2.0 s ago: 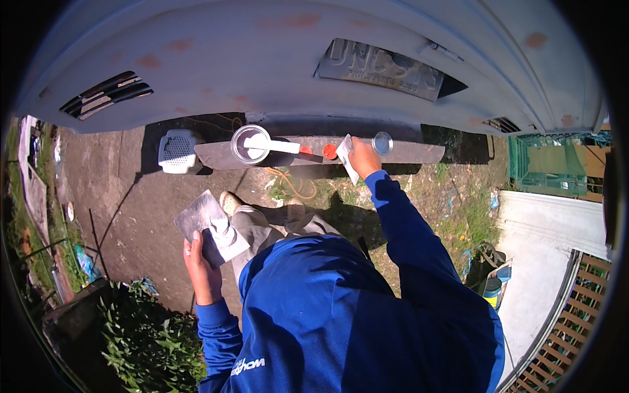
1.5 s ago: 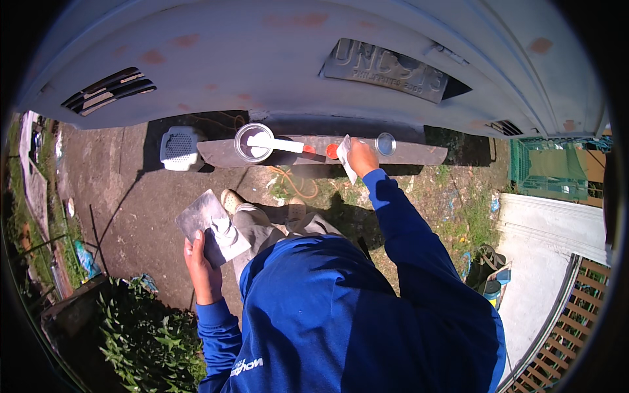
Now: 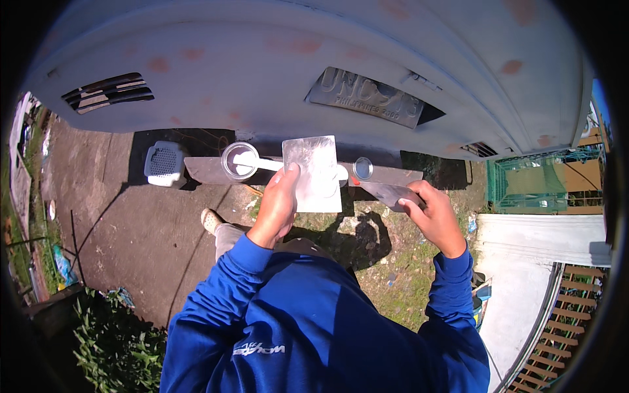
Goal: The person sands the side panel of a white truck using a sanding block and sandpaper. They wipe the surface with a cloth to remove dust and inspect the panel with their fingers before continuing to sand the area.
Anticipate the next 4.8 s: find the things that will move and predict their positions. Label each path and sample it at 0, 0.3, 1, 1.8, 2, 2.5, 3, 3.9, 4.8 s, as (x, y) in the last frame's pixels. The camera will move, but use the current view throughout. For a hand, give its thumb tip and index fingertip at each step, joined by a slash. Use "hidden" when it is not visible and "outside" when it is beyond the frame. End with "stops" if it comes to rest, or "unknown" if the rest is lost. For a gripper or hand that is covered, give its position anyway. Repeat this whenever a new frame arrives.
metal putty spreader with a blob of filler: (312, 174) (306, 176) (219, 226) (89, 355) (100, 364) (88, 365) (41, 310) (16, 208) (23, 126)
thin metal putty spreader: (390, 196) (380, 196) (296, 205) (127, 351) (113, 384) (80, 342) (47, 309) (21, 196) (24, 120)
left hand: (293, 165)/(307, 162) (283, 169)/(300, 163) (202, 233)/(207, 211) (95, 364)/(91, 354) (103, 370)/(97, 360) (89, 370)/(86, 363) (40, 314)/(38, 306) (14, 212)/(17, 207) unknown
right hand: (408, 206)/(409, 191) (388, 218)/(387, 205) (311, 223)/(283, 212) (144, 357)/(130, 360) (133, 389)/outside (93, 350)/(89, 355) (56, 320)/(53, 324) (23, 205)/(19, 207) unknown

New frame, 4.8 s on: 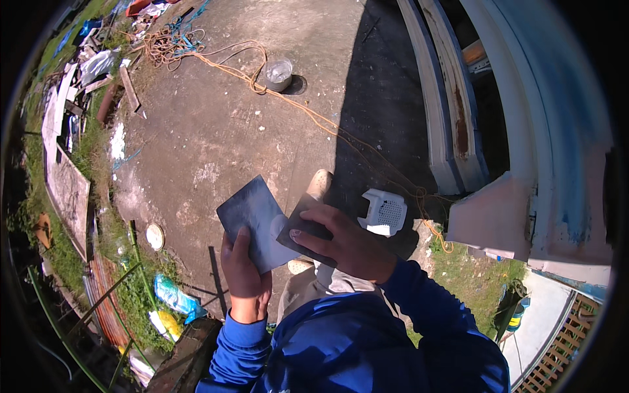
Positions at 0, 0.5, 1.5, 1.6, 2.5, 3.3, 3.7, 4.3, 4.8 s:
metal putty spreader with a blob of filler: (258, 223) (281, 44) outside outside outside outside outside outside outside
thin metal putty spreader: (313, 231) (345, 58) outside outside outside outside outside outside outside
left hand: (243, 228)/(246, 216) (271, 45)/(276, 44) outside outside outside unknown
right hand: (316, 252)/(292, 242) (351, 84)/(329, 68) outside outside outside outside outside outside unknown

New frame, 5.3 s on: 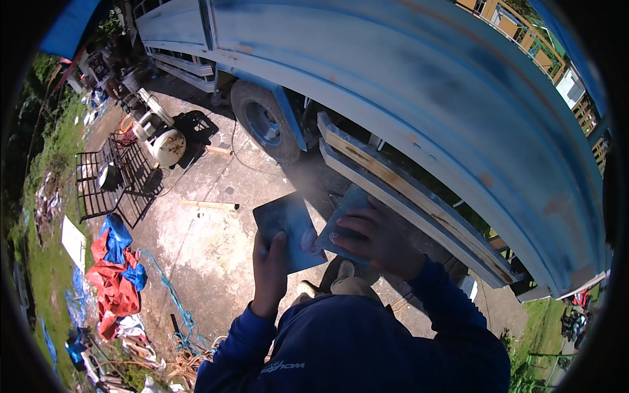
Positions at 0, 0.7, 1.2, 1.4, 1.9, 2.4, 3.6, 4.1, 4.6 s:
metal putty spreader with a blob of filler: (290, 233) (289, 216) (291, 231) (301, 239) (280, 216) (295, 226) (291, 228) (309, 211) (363, 220)
thin metal putty spreader: (352, 226) (328, 254) (354, 225) (349, 224) (325, 251) (358, 220) (358, 223) (349, 257) (430, 230)
left hand: (281, 231)/(282, 219) (284, 226)/(282, 212) (284, 234)/(281, 218) (292, 238)/(292, 223) (277, 225)/(274, 211) (285, 228)/(283, 211) (284, 231)/(280, 215) (301, 216)/(294, 198) (357, 215)/(355, 203)
right hand: (351, 253)/(330, 245) (336, 282)/(321, 259) (353, 255)/(332, 246) (349, 252)/(331, 242) (330, 276)/(315, 260) (357, 253)/(335, 241) (354, 254)/(333, 244) (352, 267)/(333, 260) (416, 252)/(412, 232)

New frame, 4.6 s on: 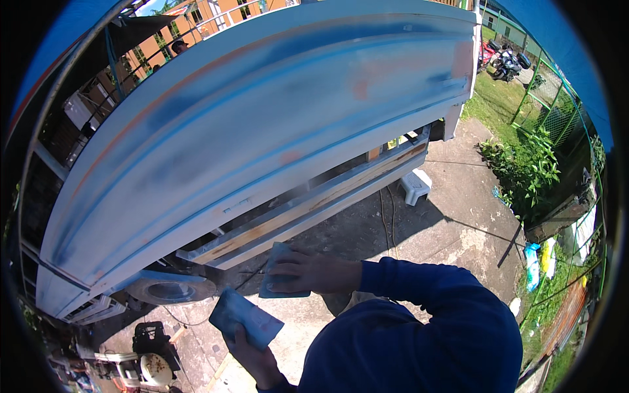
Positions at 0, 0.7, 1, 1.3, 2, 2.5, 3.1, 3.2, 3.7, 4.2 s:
metal putty spreader with a blob of filler: (246, 319) (313, 219) (330, 196) (346, 196) (331, 190) (325, 212) (325, 210) (315, 206) (319, 224) (327, 212)
thin metal putty spreader: (284, 271) (362, 235) (376, 211) (387, 189) (378, 213) (370, 197) (361, 225) (360, 229) (366, 197) (354, 202)
left hand: (235, 326)/(230, 317) (312, 221)/(293, 216) (331, 202)/(323, 198) (338, 202)/(326, 193) (333, 199)/(323, 191) (322, 215)/(312, 209) (322, 216)/(307, 205) (317, 216)/(301, 206) (315, 226)/(306, 220) (325, 222)/(311, 207)
right hand: (298, 292)/(271, 296) (370, 246)/(356, 244) (386, 226)/(371, 213) (395, 208)/(382, 199) (387, 232)/(374, 223) (379, 213)/(363, 206) (368, 235)/(354, 233) (372, 240)/(357, 236) (372, 214)/(357, 208) (366, 218)/(352, 215)

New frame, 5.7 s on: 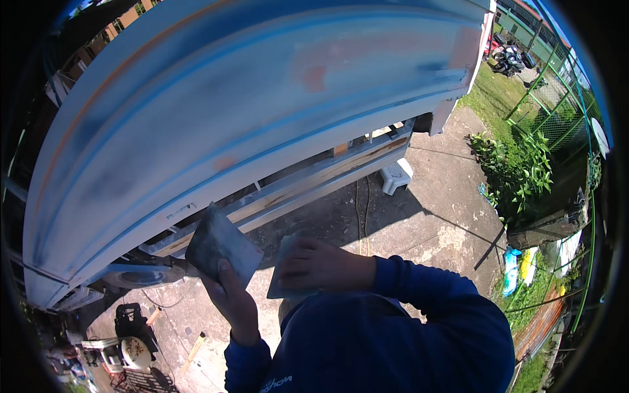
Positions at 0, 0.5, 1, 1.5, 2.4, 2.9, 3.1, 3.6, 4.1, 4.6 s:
metal putty spreader with a blob of filler: (224, 250) (244, 265) (261, 277) (249, 304) (269, 348) (243, 337) (259, 345) (263, 331) (263, 342) (281, 356)
thin metal putty spreader: (292, 268) (301, 247) (294, 246) (314, 283) (304, 340) (276, 381) (294, 360) (336, 335) (301, 356) (306, 362)
left hand: (222, 262)/(207, 246) (227, 273)/(227, 259) (251, 278)/(250, 261) (244, 308)/(238, 291) (261, 352)/(260, 337) (240, 348)/(242, 331) (252, 349)/(254, 338) (255, 338)/(257, 324) (252, 345)/(259, 334) (270, 358)/(265, 344)
right hand: (303, 289)/(282, 284) (307, 269)/(285, 259) (298, 235)/(291, 221) (322, 282)/(313, 261) (303, 357)/(286, 350) outside/(264, 390) (303, 371)/(288, 364) (346, 341)/(336, 324) (316, 358)/(290, 356) (312, 373)/(295, 371)

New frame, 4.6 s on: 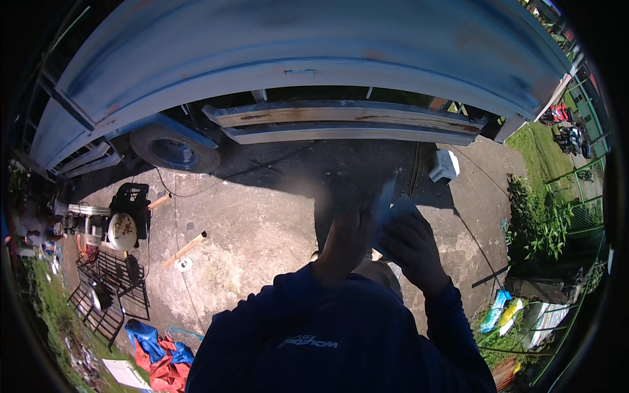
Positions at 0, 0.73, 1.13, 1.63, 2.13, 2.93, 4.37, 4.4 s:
metal putty spreader with a blob of filler: (383, 209) (421, 197) (472, 206) (516, 213) (543, 198) (551, 196) (528, 139) (526, 137)
thin metal putty spreader: (396, 231) (448, 223) (494, 218) (532, 234) (533, 231) (555, 212) (522, 126) (521, 125)
left hand: (372, 209)/(369, 193) (418, 192)/(413, 187) (469, 197)/(467, 196) (516, 205)/(514, 205) (542, 194)/(541, 194) (551, 194)/(549, 193) (527, 136)/(525, 137) (525, 134)/(523, 135)
right hand: (391, 251)/(382, 239) (446, 239)/(446, 224) (492, 226)/(495, 216) (525, 237)/(537, 229) (529, 235)/(535, 227) (556, 206)/(554, 205) (525, 146)/(524, 147) (523, 147)/(523, 149)

